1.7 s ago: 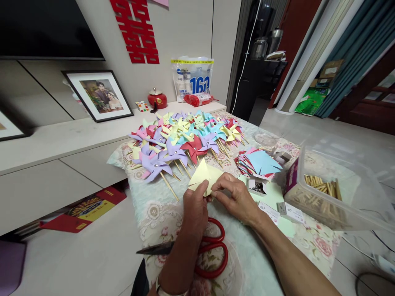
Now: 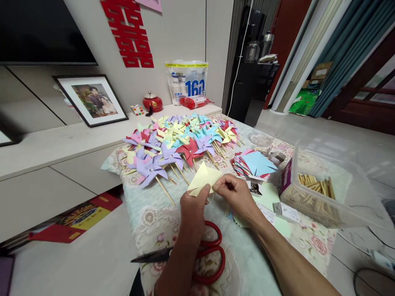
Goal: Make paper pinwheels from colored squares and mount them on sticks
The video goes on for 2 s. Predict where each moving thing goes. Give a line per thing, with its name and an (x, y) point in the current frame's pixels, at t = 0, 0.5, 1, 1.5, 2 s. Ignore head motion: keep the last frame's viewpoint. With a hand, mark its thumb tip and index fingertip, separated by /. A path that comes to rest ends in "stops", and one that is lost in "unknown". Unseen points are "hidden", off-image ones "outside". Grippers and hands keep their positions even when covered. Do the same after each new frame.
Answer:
pale yellow paper square: (205, 179) (218, 189) (217, 190) (215, 186) (214, 187)
left hand: (209, 185)/(208, 188) (219, 194)/(216, 201) (219, 196)/(216, 203) (220, 190)/(219, 184) (218, 189)/(216, 182)
right hand: (215, 185)/(218, 189) (224, 182)/(218, 168) (218, 197)/(214, 171) (216, 189)/(216, 173) (217, 189)/(214, 174)

